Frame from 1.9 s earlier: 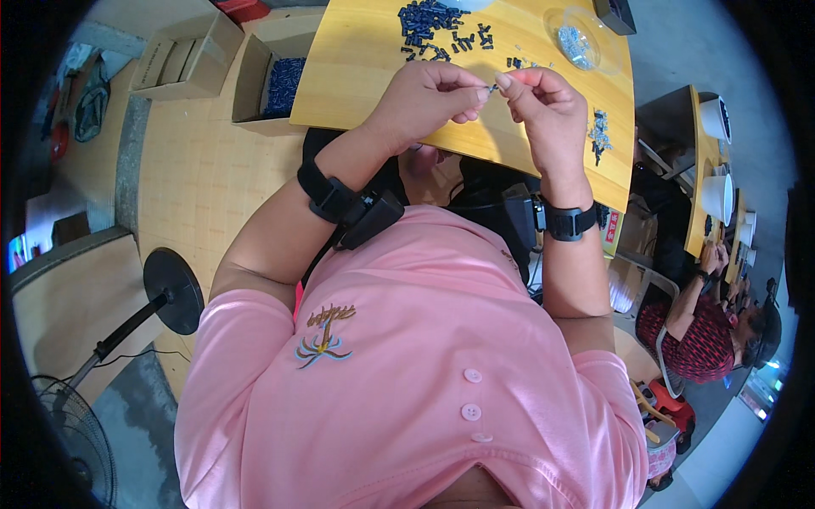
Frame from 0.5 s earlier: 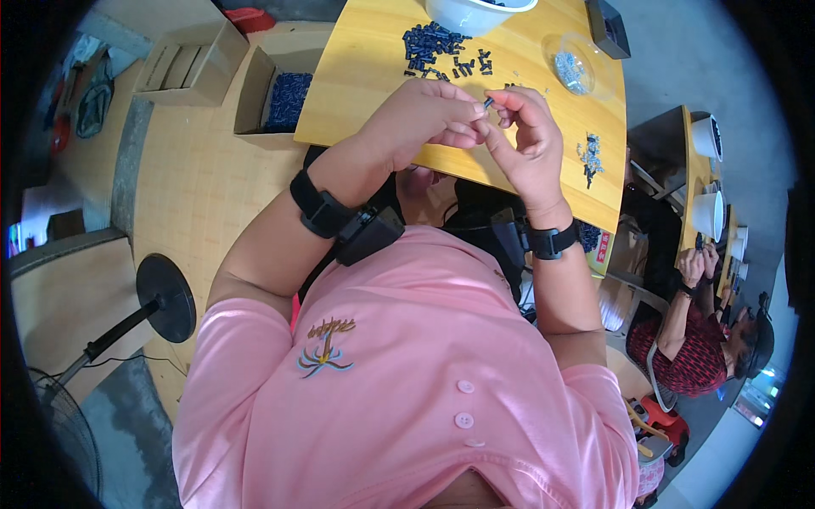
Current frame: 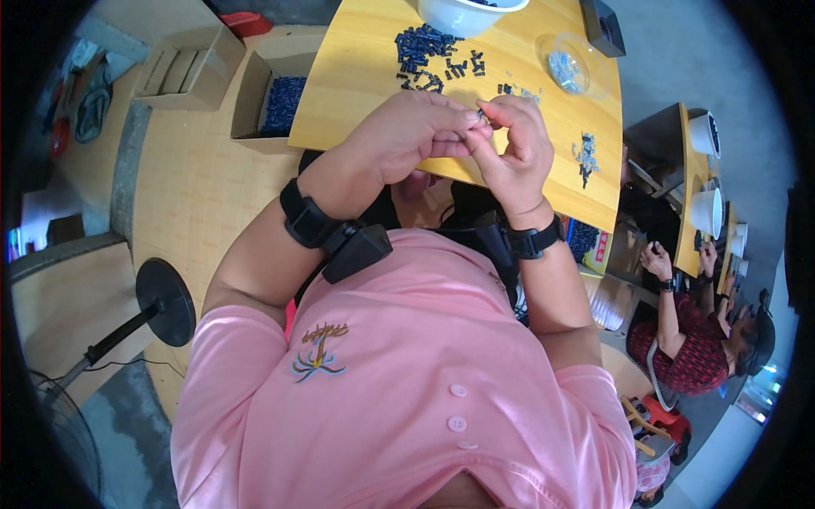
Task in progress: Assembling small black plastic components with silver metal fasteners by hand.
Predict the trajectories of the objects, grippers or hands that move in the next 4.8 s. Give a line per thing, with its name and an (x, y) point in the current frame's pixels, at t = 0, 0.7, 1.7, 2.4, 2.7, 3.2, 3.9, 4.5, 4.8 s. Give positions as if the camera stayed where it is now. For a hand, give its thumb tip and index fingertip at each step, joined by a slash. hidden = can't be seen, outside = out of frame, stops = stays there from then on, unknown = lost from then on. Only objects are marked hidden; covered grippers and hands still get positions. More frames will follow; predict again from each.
small black plastic clip piece: (483, 116) (464, 126) (440, 126) hidden hidden hidden hidden hidden hidden
left hand: (468, 112)/(481, 122) (459, 125)/(457, 130) (430, 126)/(430, 131) (251, 54)/(259, 61) (269, 80)/(274, 80) (394, 75)/(397, 68) (394, 86)/(400, 81) stops
right hand: (469, 130)/(485, 107) (463, 138)/(481, 128) (442, 148)/(460, 145) (471, 158)/(482, 160) (470, 158)/(480, 160) (464, 158)/(473, 159) (436, 63)/(439, 58) (432, 67)/(435, 66) (427, 56)/(428, 56)

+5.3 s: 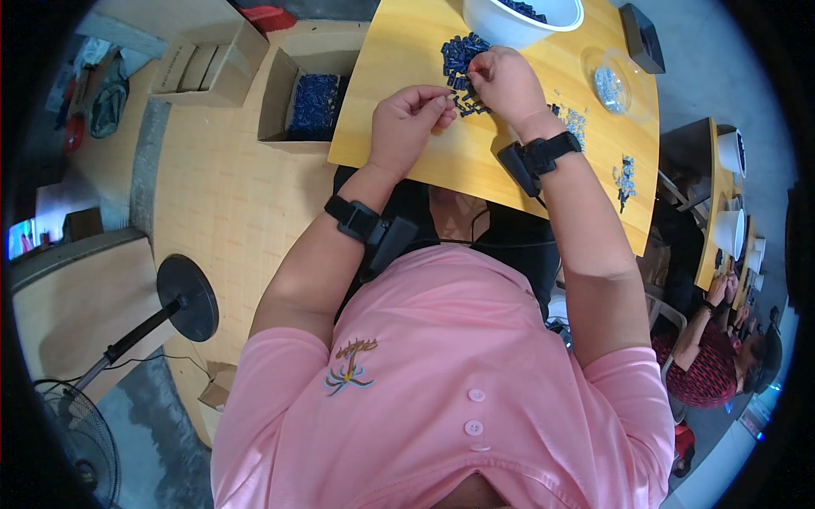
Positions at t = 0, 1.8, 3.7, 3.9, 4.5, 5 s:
left hand: (444, 100)/(448, 94) (461, 131)/(462, 132) (462, 138)/(462, 134) stops
right hand: (476, 71)/(477, 70) (583, 162)/(586, 157) (570, 166)/(571, 164) (571, 165)/(573, 161) (576, 166)/(577, 162) (573, 168)/(580, 169)

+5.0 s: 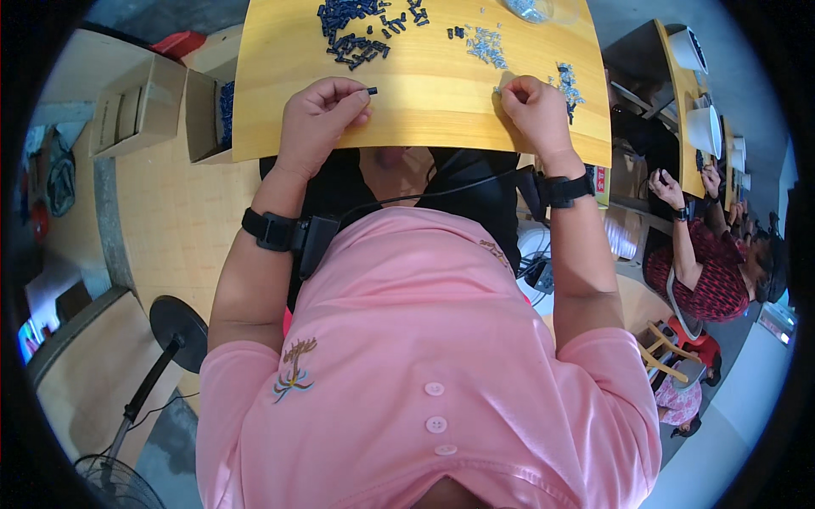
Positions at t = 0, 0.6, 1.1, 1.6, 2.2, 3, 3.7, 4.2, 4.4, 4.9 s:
small black plastic clip piece: (372, 90) (389, 93) (390, 81) (390, 83) (391, 84) hidden hidden hidden hidden hidden
silver metal fastener: (497, 90) (486, 91) (473, 95) (459, 89) (421, 85) (421, 94) (474, 85) (468, 101) stops
left hand: (362, 93)/(364, 91) (384, 97)/(381, 91) (388, 86)/(382, 80) (389, 91)/(384, 76) (391, 91)/(393, 69) (416, 102)/(411, 90) (420, 109)/(412, 107) (412, 85)/(407, 76) (386, 83)/(382, 69) (373, 55)/(373, 46)
right hand: (504, 89)/(512, 89) (492, 95)/(491, 96) (477, 94)/(473, 96) (463, 88)/(458, 92) (426, 85)/(422, 87) (427, 93)/(419, 92) (483, 88)/(484, 90) (478, 102)/(481, 105) stops

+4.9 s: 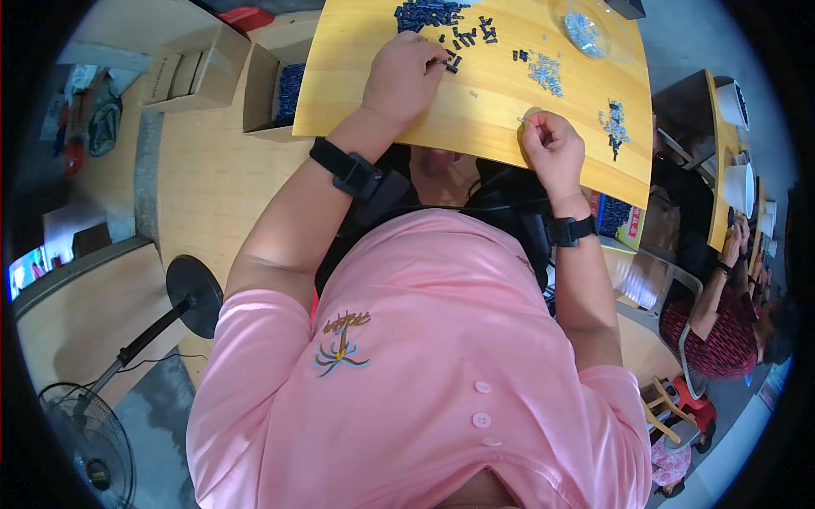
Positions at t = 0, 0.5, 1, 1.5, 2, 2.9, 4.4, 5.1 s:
silver metal fastener: (521, 120) (518, 119) (511, 108) (488, 96) (478, 107) hidden hidden hidden
small black plastic clip piece: hidden hidden (470, 88) (476, 101) (477, 107) (468, 99) (438, 95) (466, 90)
left hand: (441, 64)/(441, 55) (451, 71)/(450, 64) (467, 93)/(467, 89) (473, 108)/(476, 101) (473, 112)/(473, 105) (466, 106)/(468, 107) (433, 98)/(437, 98) (463, 98)/(463, 90)
right hand: (530, 125)/(530, 126) (528, 126)/(529, 125) (520, 110)/(521, 109) (502, 98)/(506, 93) (498, 110)/(500, 106) (472, 120)/(476, 99) (466, 60)/(474, 59) (496, 76)/(491, 68)

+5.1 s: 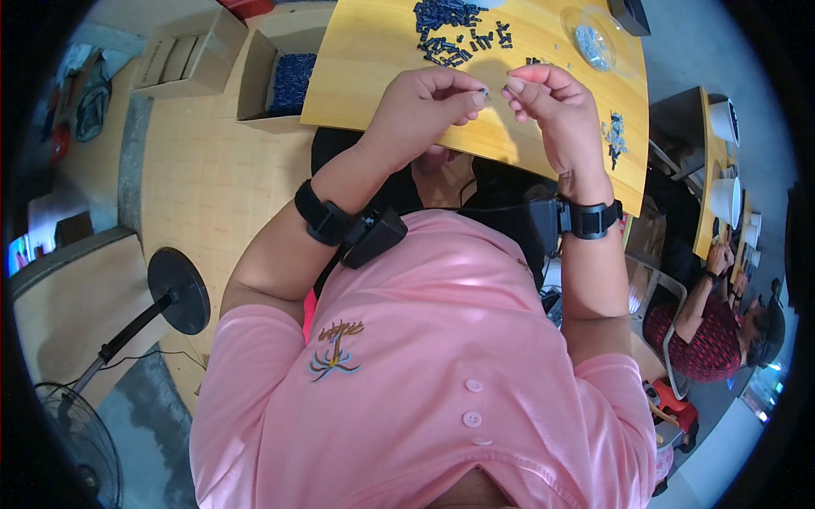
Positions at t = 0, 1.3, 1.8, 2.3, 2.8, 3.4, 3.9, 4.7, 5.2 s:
left hand: (481, 99)/(479, 91) (485, 95)/(480, 85) (482, 93)/(481, 91) (485, 105)/(484, 106) (482, 117)/(479, 121) (481, 149)/(473, 157) (454, 136)/(453, 139) (294, 37)/(300, 34) (427, 106)/(429, 100)
right hand: (515, 81)/(510, 73) (497, 78)/(509, 89) (485, 109)/(496, 81) (485, 113)/(500, 96) (485, 121)/(498, 110) (491, 157)/(509, 149) (464, 156)/(477, 148) (501, 104)/(506, 96) (458, 42)/(457, 39)

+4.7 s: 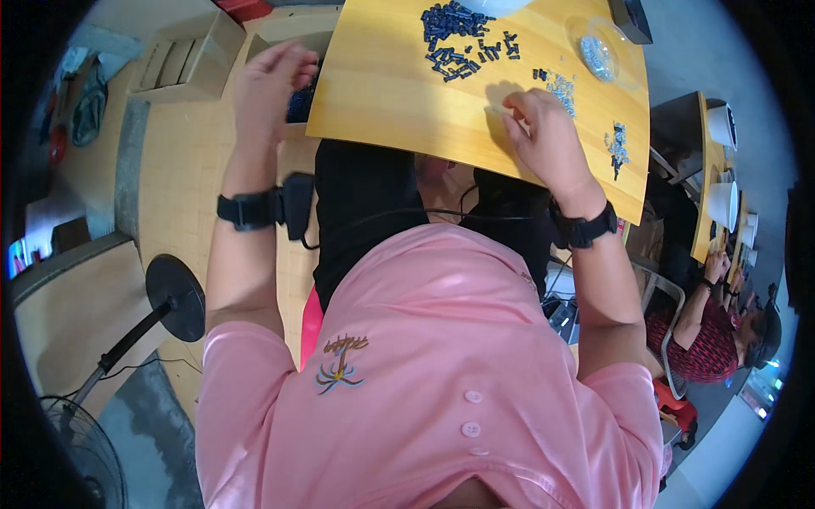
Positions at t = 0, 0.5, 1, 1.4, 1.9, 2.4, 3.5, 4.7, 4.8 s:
small black plastic clip piece: hidden hidden (460, 56) (475, 106) (488, 117) (475, 119) (475, 121) hidden hidden
left hand: (298, 45)/(304, 41) (434, 118)/(435, 112) (430, 109)/(433, 106) (463, 103)/(467, 105) (475, 120)/(477, 113) (473, 129)/(473, 120) (475, 129)/(473, 121) (478, 136)/(472, 132) (478, 136)/(472, 132)
right hand: (508, 118)/(514, 109) (465, 53)/(463, 49) (468, 57)/(472, 56) (483, 114)/(482, 101) (501, 131)/(502, 117) (512, 127)/(515, 119) (500, 126)/(504, 122) (499, 152)/(484, 124) (499, 152)/(483, 126)

